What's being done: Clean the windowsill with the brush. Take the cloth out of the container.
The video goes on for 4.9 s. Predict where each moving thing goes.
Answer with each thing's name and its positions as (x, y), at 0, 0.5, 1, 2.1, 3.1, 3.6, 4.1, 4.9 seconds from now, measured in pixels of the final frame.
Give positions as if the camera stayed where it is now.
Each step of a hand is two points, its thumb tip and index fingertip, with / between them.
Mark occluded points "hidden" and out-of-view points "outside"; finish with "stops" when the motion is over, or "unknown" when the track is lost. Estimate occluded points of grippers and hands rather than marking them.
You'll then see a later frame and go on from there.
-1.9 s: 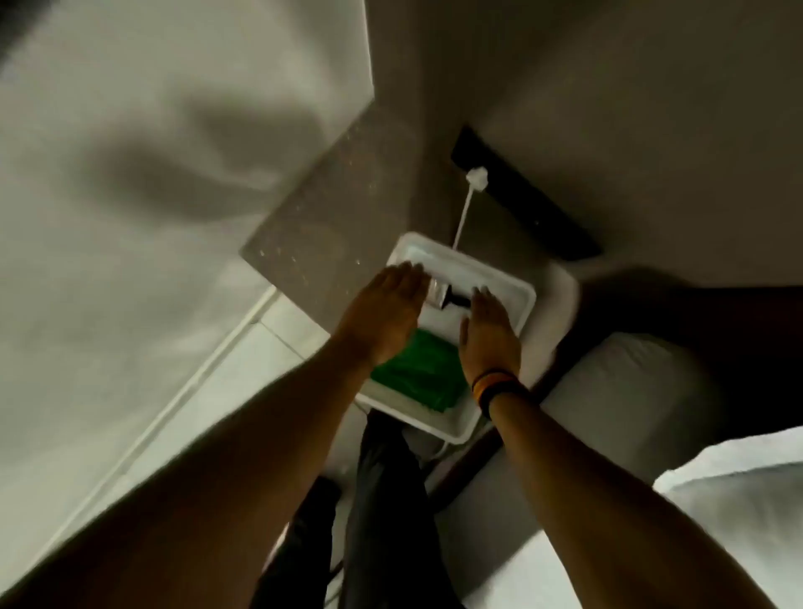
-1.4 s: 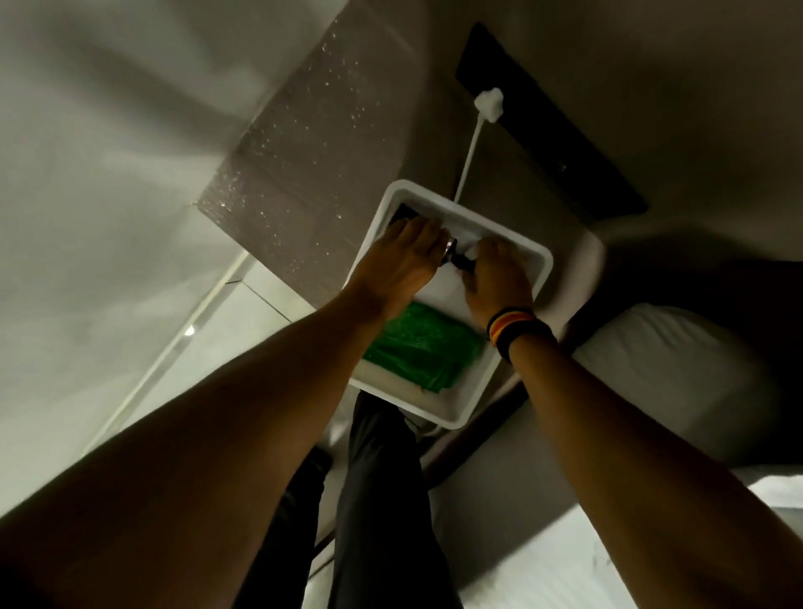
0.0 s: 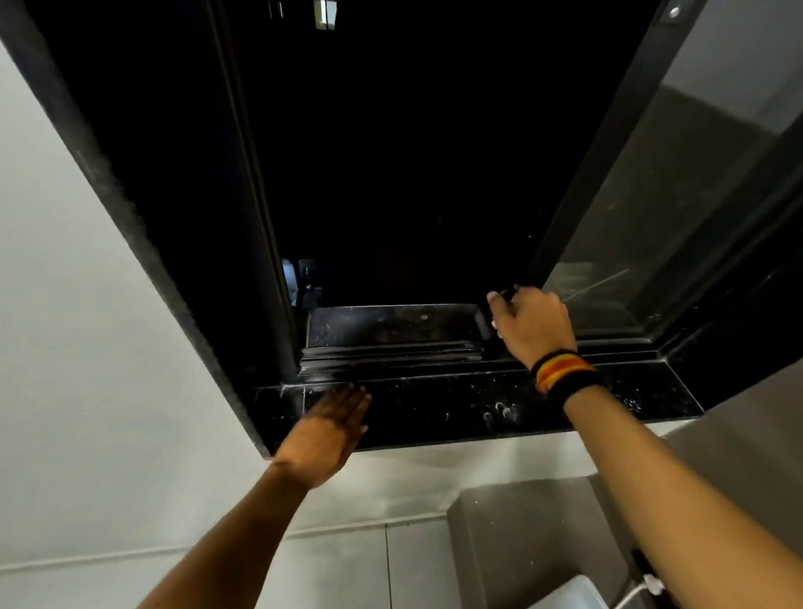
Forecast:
black paintbrush with metal band: (491, 329) (467, 326) (428, 345) (341, 333) (392, 357) (448, 411) stops
left hand: (365, 424)/(367, 392) (331, 420)/(306, 388) (331, 421)/(304, 389) (333, 421)/(305, 389) (321, 385)/(328, 389) (398, 401)/(400, 391) (580, 535)/(604, 498) outside
right hand: (494, 291)/(508, 319) (468, 289)/(485, 313) (422, 308)/(441, 320) (339, 310)/(338, 332) (427, 340)/(422, 353) (508, 410)/(499, 411) (627, 576)/(667, 547) outside

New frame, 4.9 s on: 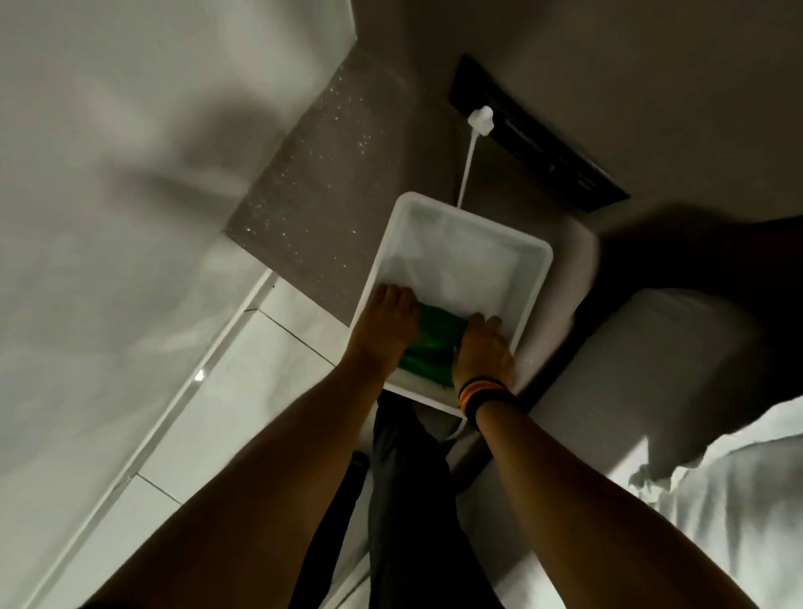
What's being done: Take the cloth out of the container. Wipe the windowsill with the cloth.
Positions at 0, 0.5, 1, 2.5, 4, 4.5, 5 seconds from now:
green cloth: (433, 342) (400, 281) hidden outside hidden outside outside
left hand: (405, 321)/(408, 290) (322, 325)/(329, 305) unknown
right hand: (466, 345)/(476, 322) (453, 311)/(461, 286) unknown

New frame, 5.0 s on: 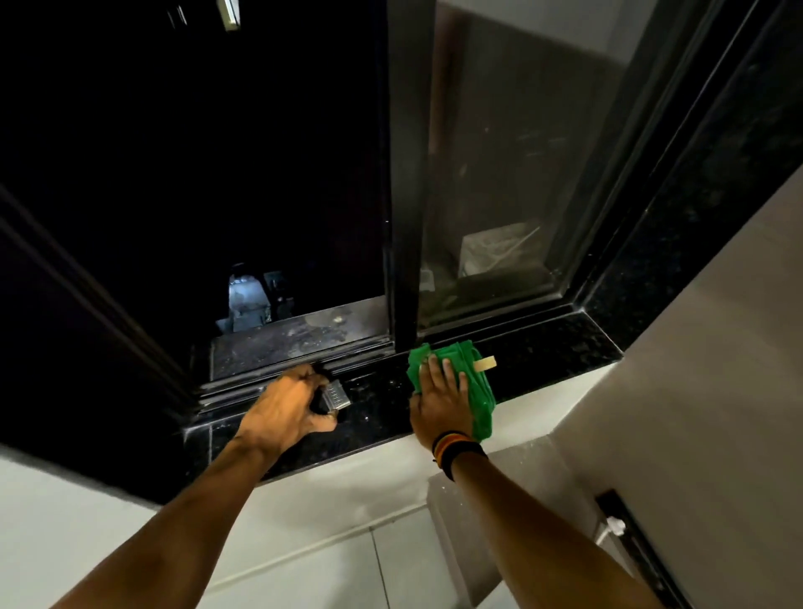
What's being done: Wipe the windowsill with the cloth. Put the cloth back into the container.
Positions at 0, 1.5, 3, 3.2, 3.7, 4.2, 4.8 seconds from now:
black paintbrush with metal band: (335, 397) (517, 367) stops
green cloth: (453, 385) (385, 412) (239, 488) (236, 488) (258, 500) (468, 577) outside
left hand: (333, 425)/(328, 387) (404, 408)/(388, 376) (244, 458)/(196, 456) (250, 455)/(197, 456) (196, 532)/(209, 482) (429, 588)/(414, 571) outside
right hand: (416, 395)/(424, 362) (431, 394)/(428, 366) (385, 430)/(387, 415) (291, 523)/(323, 484) (293, 512)/(300, 498) (495, 608)/(502, 570) outside

